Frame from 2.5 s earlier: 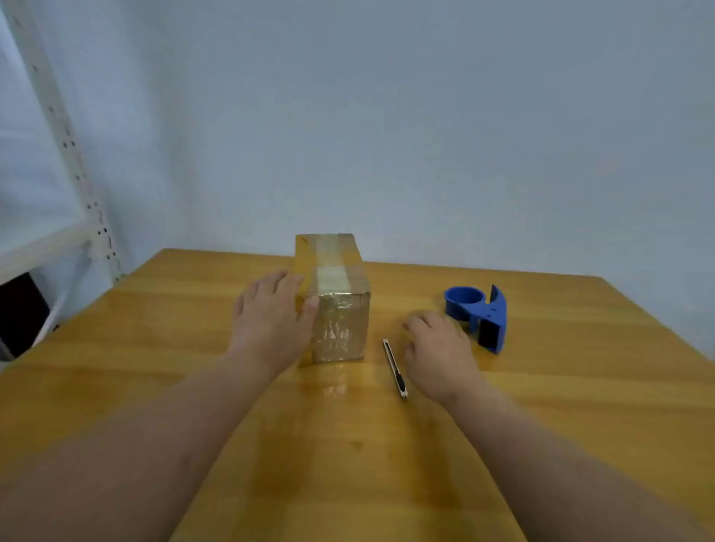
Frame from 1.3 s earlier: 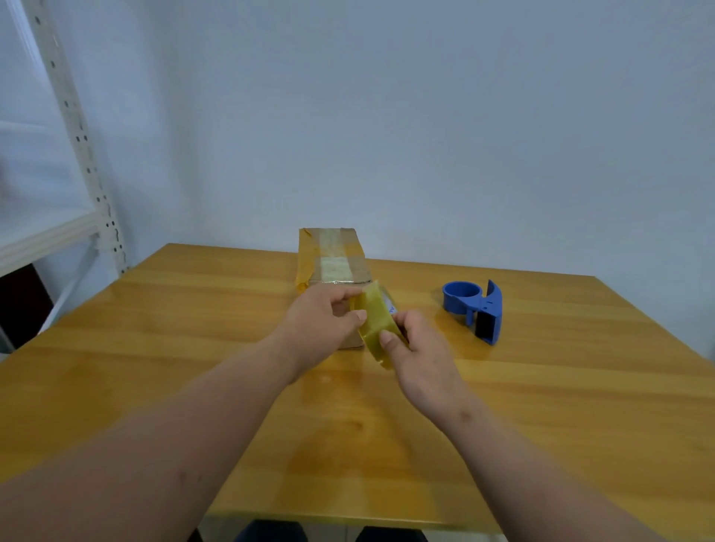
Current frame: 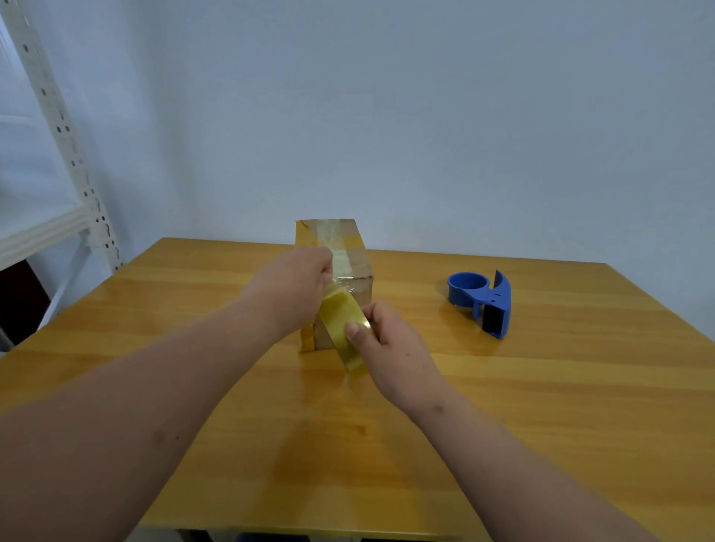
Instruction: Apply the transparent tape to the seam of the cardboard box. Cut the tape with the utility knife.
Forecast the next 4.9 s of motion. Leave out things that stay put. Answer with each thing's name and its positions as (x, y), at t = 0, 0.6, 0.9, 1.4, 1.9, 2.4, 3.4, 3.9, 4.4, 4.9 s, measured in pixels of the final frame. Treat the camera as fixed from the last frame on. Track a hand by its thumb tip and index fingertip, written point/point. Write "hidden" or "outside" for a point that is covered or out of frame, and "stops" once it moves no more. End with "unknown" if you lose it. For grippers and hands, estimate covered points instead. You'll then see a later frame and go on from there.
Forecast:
roll of yellowish transparent tape: (346, 330) (350, 337) (345, 333) (344, 337) (335, 328) (341, 355) (339, 365) stops
silver and black utility knife: (396, 352) (396, 352) (396, 352) (396, 352) (396, 352) (396, 352) (399, 352) (420, 318) (396, 308) (387, 306)
left hand: (323, 266)/(322, 278) (342, 238)/(338, 244) (343, 246)/(340, 249) (326, 246)/(337, 252) (335, 269)/(346, 256) (335, 272)/(342, 256) (342, 324)/(338, 263) (340, 329)/(337, 262) stops
right hand: (347, 318)/(348, 325) (353, 288)/(360, 294) (340, 307)/(350, 290) (335, 311)/(349, 295) (326, 315)/(341, 298) (330, 324)/(347, 327) (392, 344)/(410, 346) (418, 311)/(414, 318) (390, 308)/(378, 311) (382, 304)/(399, 322)

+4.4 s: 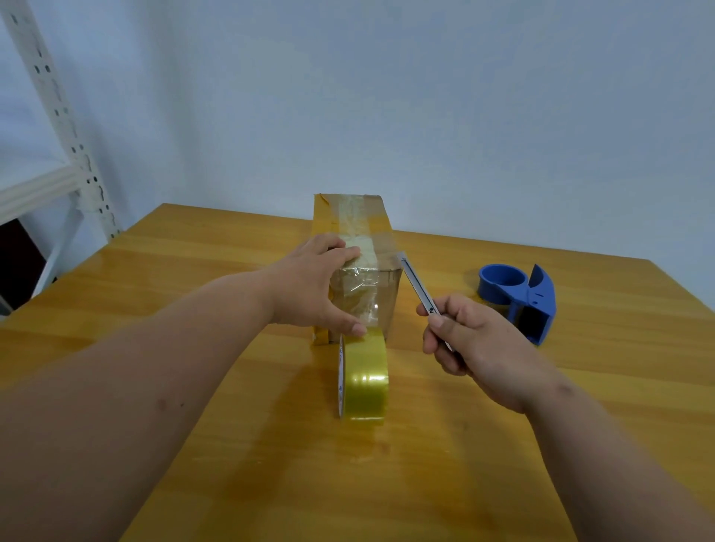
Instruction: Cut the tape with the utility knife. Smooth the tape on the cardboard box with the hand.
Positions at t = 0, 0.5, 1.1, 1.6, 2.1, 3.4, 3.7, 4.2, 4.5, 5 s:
silver and black utility knife: (431, 310) (421, 307) (413, 294) (430, 300) (456, 358) (468, 374) stops
left hand: (367, 333)/(361, 246) (367, 335)/(361, 245) (369, 338)/(361, 246) (368, 339)/(361, 248) (368, 341)/(362, 248) (361, 263)/(357, 247) (358, 274)/(358, 245) (349, 295)/(359, 242) (349, 293)/(349, 239) (350, 271)/(348, 245)
right hand: (429, 313)/(414, 315) (421, 309)/(438, 331) (407, 288)/(445, 304) (425, 293)/(456, 306) (455, 353)/(468, 374) (368, 261)/(378, 248) (371, 282)/(381, 246) (371, 293)/(381, 246) (372, 296)/(381, 246) (362, 274)/(375, 253)

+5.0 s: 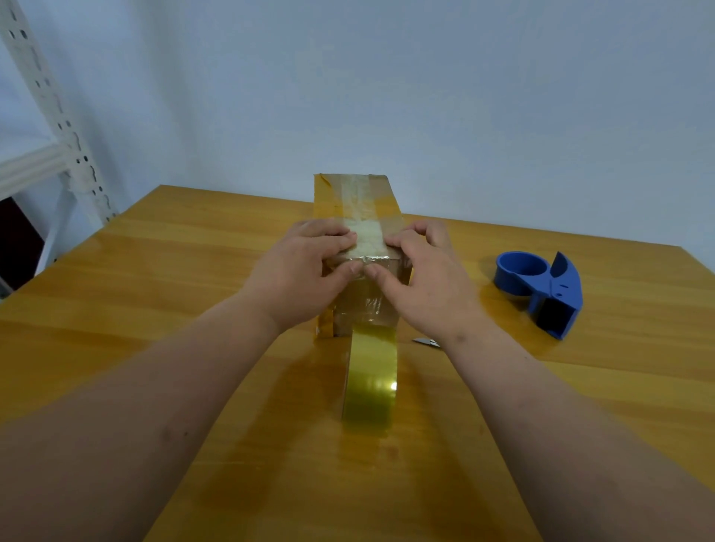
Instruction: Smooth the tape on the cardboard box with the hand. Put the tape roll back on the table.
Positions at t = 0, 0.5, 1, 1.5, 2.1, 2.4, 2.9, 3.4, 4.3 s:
roll of yellowish transparent tape: (371, 375) (371, 375) (371, 375) (370, 375) (366, 387) (362, 385) (373, 375) (377, 389) (376, 380)
left hand: (356, 260)/(354, 231) (350, 278)/(354, 224) (331, 284)/(338, 210) (357, 331)/(352, 346) (353, 372)/(360, 337) (344, 346)/(344, 358) (360, 323)/(357, 335) (383, 319)/(381, 332) (374, 323)/(363, 292)
right hand: (369, 264)/(383, 240) (379, 274)/(386, 232) (415, 286)/(411, 237) (357, 358)/(358, 392) (354, 446)/(354, 432) (352, 447)/(356, 433) (358, 391)/(358, 390) (389, 334)/(393, 337) (401, 322)/(411, 301)

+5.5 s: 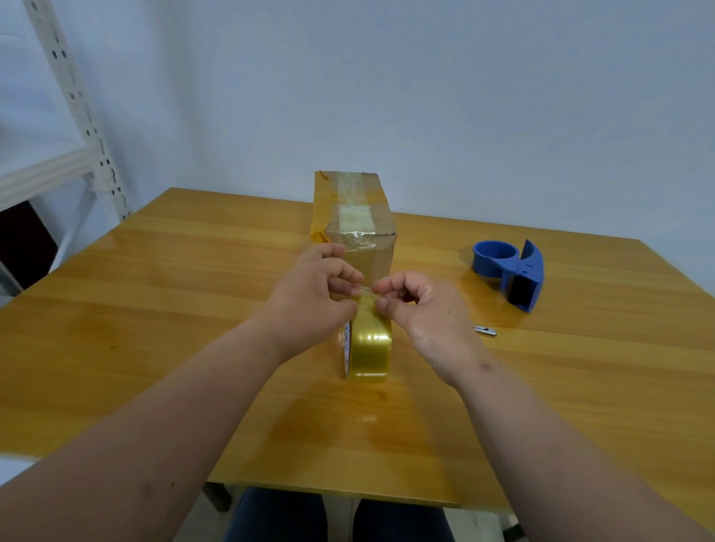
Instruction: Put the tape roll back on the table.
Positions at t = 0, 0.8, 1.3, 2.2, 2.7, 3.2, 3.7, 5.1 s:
roll of yellowish transparent tape: (368, 340) (369, 341) (369, 341) (366, 337) (365, 343) (367, 346) (366, 347) (389, 326)
left hand: (356, 306)/(363, 286) (366, 300)/(371, 289) (365, 298)/(373, 295) (366, 296)/(365, 302) (364, 294)/(362, 302) (362, 295)/(359, 304) (366, 291)/(363, 302) (358, 263)/(373, 259)
right hand: (373, 297)/(369, 289) (373, 296)/(371, 289) (379, 289)/(372, 279) (368, 300)/(373, 297) (371, 299)/(379, 307) (371, 295)/(371, 301) (373, 295)/(371, 307) (382, 300)/(392, 265)

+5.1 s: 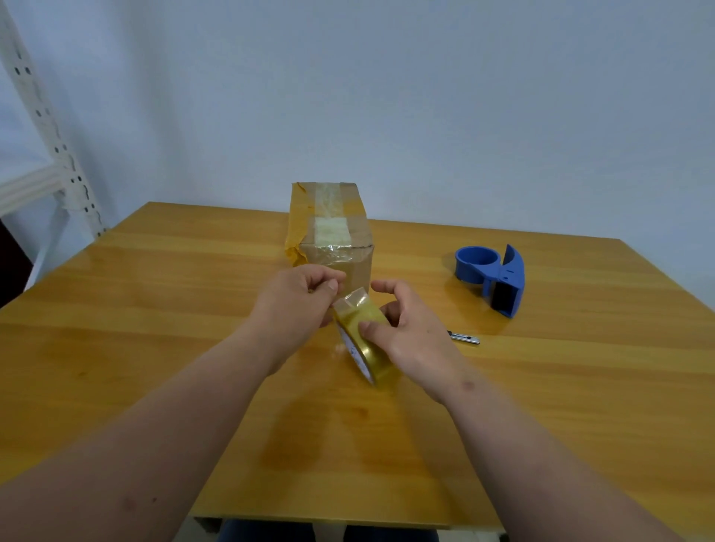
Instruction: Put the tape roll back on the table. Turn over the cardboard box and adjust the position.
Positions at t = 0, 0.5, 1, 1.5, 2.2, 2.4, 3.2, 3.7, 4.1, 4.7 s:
cardboard box: (330, 244) (330, 244) (330, 244) (330, 244) (326, 242) (318, 240) (341, 225) stops
roll of yellowish transparent tape: (368, 341) (416, 291) (422, 286) (426, 283) stops
silver and black utility knife: (452, 335) (452, 335) (452, 335) (452, 335) (452, 335) (452, 335) (452, 335) (429, 302) (411, 304) (384, 309)
left hand: (332, 279)/(347, 274) (371, 289)/(380, 282) (374, 313)/(376, 299) (357, 318)/(347, 326) (308, 270)/(302, 220) (303, 268)/(306, 223) (350, 252)/(348, 208) (324, 263)/(332, 232) (314, 286)/(322, 262) (306, 301)/(314, 285)
right hand: (357, 316)/(368, 279) (415, 305)/(404, 266) (430, 302)/(404, 275) (396, 289)/(392, 268) (349, 276)/(363, 228) (343, 272)/(370, 220) (380, 267)/(404, 220) (435, 323)/(440, 330) (408, 324)/(411, 330) (385, 325)/(372, 327)

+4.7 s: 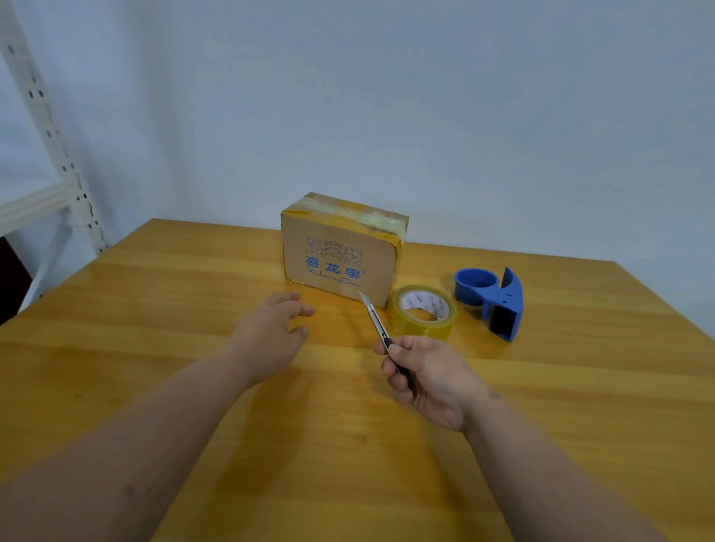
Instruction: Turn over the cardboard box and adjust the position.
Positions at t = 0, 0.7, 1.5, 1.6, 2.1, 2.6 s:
silver and black utility knife: (389, 344) (392, 349) (385, 319) (386, 317) (396, 311) (387, 311)
left hand: (308, 324)/(316, 307) (306, 328)/(316, 315) (321, 322)/(326, 308) (323, 321)/(327, 307) (329, 323)/(334, 311) (325, 321)/(329, 306)
right hand: (386, 350)/(373, 351) (392, 360)/(374, 350) (383, 329)/(380, 316) (385, 325)/(386, 311) (396, 320)/(391, 320) (393, 333)/(390, 331)

